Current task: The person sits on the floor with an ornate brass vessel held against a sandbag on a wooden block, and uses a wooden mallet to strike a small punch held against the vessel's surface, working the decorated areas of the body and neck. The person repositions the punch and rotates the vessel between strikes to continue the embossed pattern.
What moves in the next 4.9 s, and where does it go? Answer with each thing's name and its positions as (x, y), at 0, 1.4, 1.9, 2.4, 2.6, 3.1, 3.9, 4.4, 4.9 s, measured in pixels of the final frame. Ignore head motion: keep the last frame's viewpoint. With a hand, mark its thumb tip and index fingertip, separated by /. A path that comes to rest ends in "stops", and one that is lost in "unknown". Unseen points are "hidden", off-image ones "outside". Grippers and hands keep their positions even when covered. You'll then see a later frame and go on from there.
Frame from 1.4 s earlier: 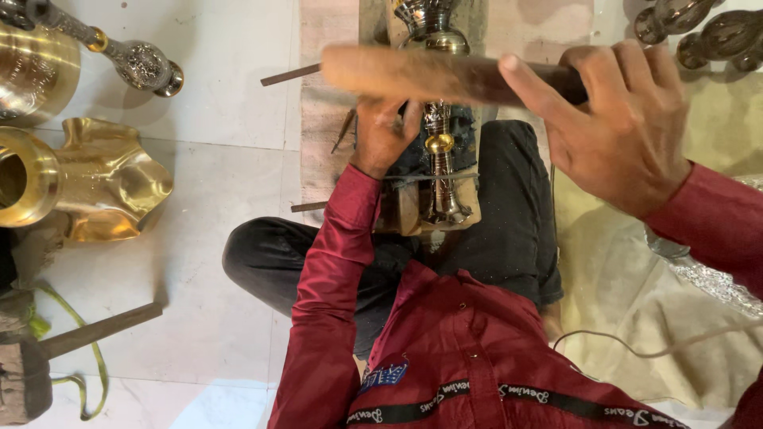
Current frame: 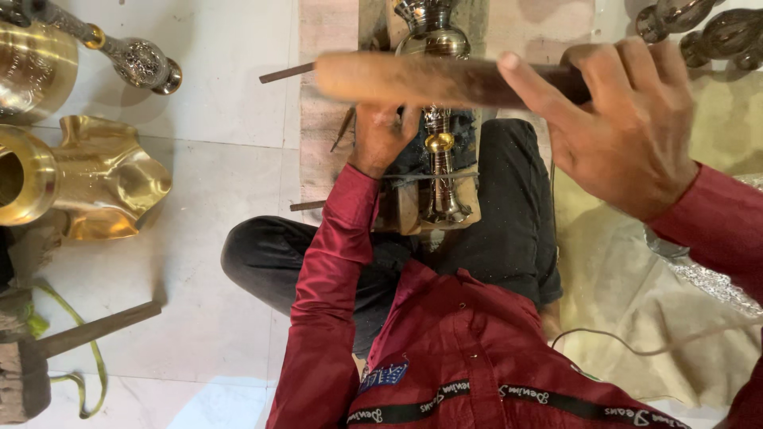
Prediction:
flat wooden mallet: (455, 82) (512, 16) (431, 19) (457, 24) (454, 27) (448, 14) (454, 18) (477, 13) (510, 56)
left hand: (418, 96)/(422, 85) (418, 54)/(404, 27) (416, 58)/(405, 40) (419, 58)/(411, 41) (422, 57)/(414, 42) (423, 53)/(417, 36) (425, 53)/(425, 40) (428, 52)/(422, 21) (430, 53)/(419, 6)
right hand: (558, 96)/(512, 69) (595, 30)/outside (556, 40)/(499, 0) (560, 44)/(500, 4) (566, 49)/(506, 7) (576, 55)/(521, 2) (596, 49)/(534, 5) (593, 56)/outside (549, 115)/(558, 42)

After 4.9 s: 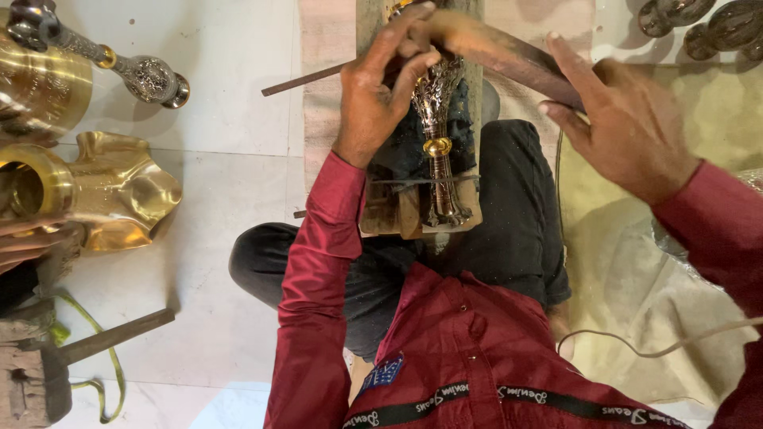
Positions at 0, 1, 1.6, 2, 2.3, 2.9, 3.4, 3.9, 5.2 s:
flat wooden mallet: (513, 57) (530, 19) (532, 25) (532, 28) (543, 24) (547, 30) (561, 34) (541, 63) (561, 40)
small metal punch: (420, 43) hidden hidden hidden hidden (446, 51) (462, 41) (464, 41) (461, 50)
left hand: (433, 58)/(421, 11) (437, 63)/(440, 40) (439, 68)/(436, 49) (436, 73)/(445, 47) (439, 70)/(446, 29) (450, 71)/(461, 30) (447, 64)/(459, 20) (452, 63)/(466, 25) (454, 64)/(478, 24)
right hand: (555, 115)/(561, 41) (647, 60)/(601, 3) (632, 60)/outside (628, 71)/(587, 17) (623, 76)/(612, 19) (644, 80)/(611, 20) (637, 104)/(632, 44) (581, 113)/(582, 62) (644, 72)/(620, 25)

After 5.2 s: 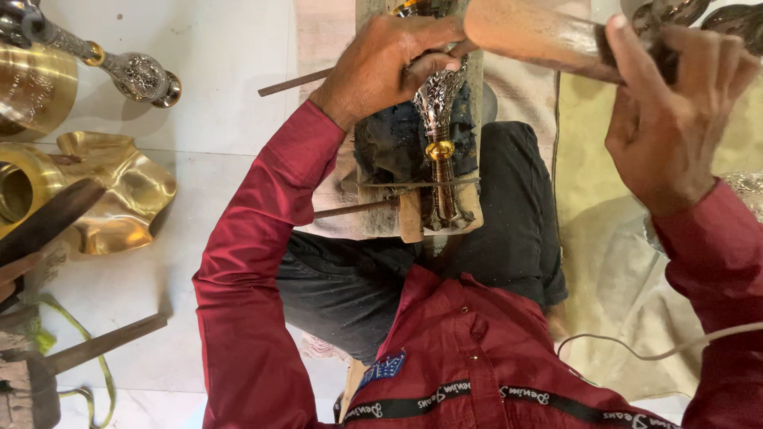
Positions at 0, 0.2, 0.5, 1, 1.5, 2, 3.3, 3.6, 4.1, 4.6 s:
flat wooden mallet: (560, 40) (563, 42) (577, 35) (652, 42) (576, 38) (536, 72) (527, 50) (524, 74) (522, 57) (519, 56)
small metal punch: (460, 50) (463, 49) (469, 46) (471, 48) (475, 49) (457, 33) (452, 63) (449, 70) (446, 84) (413, 91)
left hand: (453, 64)/(477, 24) (456, 64)/(470, 32) (455, 65)/(473, 32) (456, 62)/(478, 32) (454, 66)/(485, 29) (449, 52)/(462, 5) (438, 79)/(452, 54) (421, 72)/(417, 43) (440, 93)/(456, 59) (423, 91)/(406, 99)
right hand: (642, 73)/(620, 26) (642, 84)/(621, 37) (642, 91)/(645, 30) (631, 87)/(689, 8) (646, 80)/(637, 35) (578, 122)/(583, 79) (598, 100)/(586, 46) (564, 122)/(558, 70) (578, 107)/(559, 56) (586, 93)/(561, 51)

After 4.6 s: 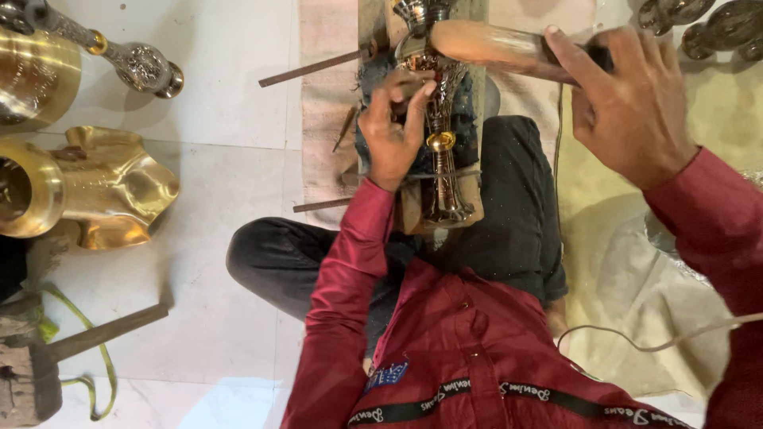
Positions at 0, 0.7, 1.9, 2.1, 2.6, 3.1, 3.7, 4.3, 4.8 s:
flat wooden mallet: (522, 51) (442, 39) (445, 56) (436, 67) (463, 54) (471, 43) (506, 27) (535, 40) (583, 25)
small metal punch: (415, 86) hidden hidden hidden hidden hidden (419, 81) (444, 69) (443, 69)
left hand: (425, 86)/(408, 93) (424, 88)/(411, 90) (420, 94)/(412, 83) (418, 95)/(417, 85) (423, 94)/(418, 88) (424, 95)/(416, 83) (422, 89)/(414, 74) (443, 87)/(449, 50) (442, 86)/(445, 46)
right hand: (589, 89)/(565, 46) (571, 41)/outside (551, 44)/(556, 37) (549, 52)/(504, 13) (534, 48)/(513, 17) (554, 38)/(523, 13) (618, 45)/(569, 5) (618, 64)/(584, 26) (620, 62)/(628, 3)

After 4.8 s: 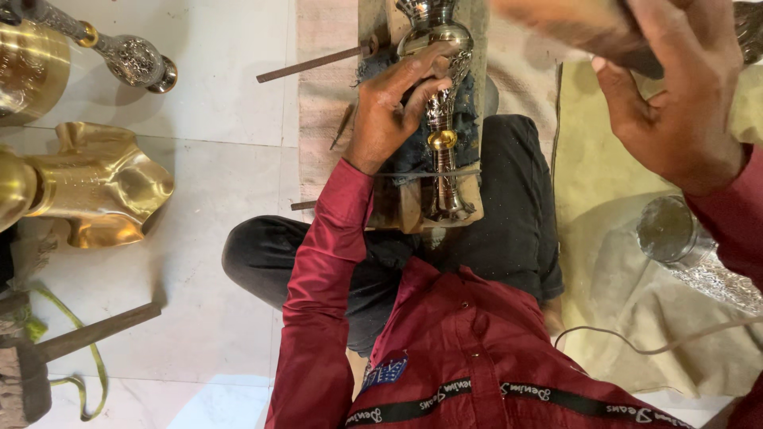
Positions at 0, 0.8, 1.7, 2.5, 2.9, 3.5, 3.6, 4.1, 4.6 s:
flat wooden mallet: (584, 24) (546, 49) (549, 42) (548, 44) (552, 33) (543, 52) (539, 41) (543, 8) (463, 21)
small metal punch: (442, 67) (443, 70) hidden hidden hidden (419, 78) (420, 80) (424, 82) (423, 86)
left hand: (441, 83)/(444, 43) (443, 85)/(450, 48) (444, 85)/(446, 60) (442, 89)/(448, 61) (441, 87)/(442, 52) (431, 88)/(423, 51) (430, 91)/(420, 54) (432, 91)/(423, 60) (432, 92)/(421, 70)
right hand: (620, 62)/(630, 2) (623, 81)/(594, 41) (655, 59)/(594, 16) (647, 61)/(593, 29) (664, 74)/(621, 36) (631, 76)/(594, 46) (625, 73)/(584, 38) (611, 45)/(596, 17) (578, 37)/outside

